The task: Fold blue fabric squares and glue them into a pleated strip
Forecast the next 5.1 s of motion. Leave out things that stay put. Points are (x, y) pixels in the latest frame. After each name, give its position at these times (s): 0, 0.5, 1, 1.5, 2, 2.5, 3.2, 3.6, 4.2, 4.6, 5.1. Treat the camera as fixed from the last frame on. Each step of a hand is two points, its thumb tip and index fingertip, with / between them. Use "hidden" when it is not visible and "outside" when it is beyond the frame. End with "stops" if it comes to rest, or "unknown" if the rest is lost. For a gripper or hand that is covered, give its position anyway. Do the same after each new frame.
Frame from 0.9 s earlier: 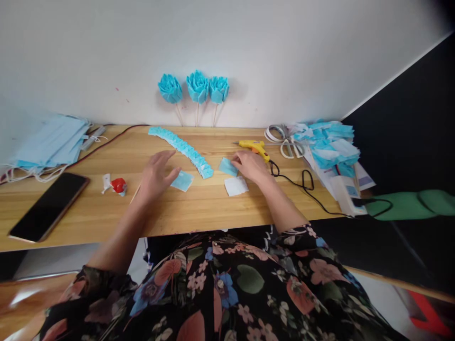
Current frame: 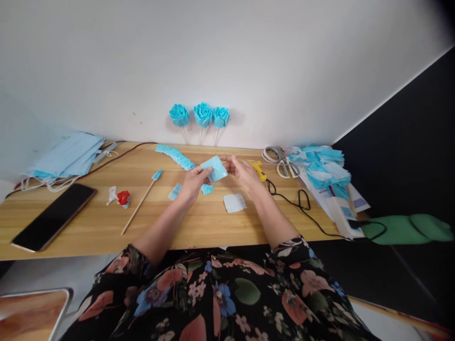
left hand: (216, 167)/(215, 169) (211, 165)/(207, 176) (212, 166)/(206, 177) (207, 161)/(205, 176) (204, 160)/(208, 163) (210, 169)/(206, 160) (211, 168)/(210, 165) (210, 166)/(207, 176) (202, 162)/(203, 168) (208, 170)/(202, 157) (207, 169)/(202, 155)
right hand: (230, 155)/(220, 161) (222, 165)/(221, 171) (226, 162)/(220, 171) (220, 167)/(222, 172) (223, 165)/(224, 171) (220, 166)/(222, 172) (223, 165)/(224, 172) (224, 165)/(225, 174) (217, 170)/(215, 170) (219, 168)/(218, 167) (220, 167)/(218, 168)

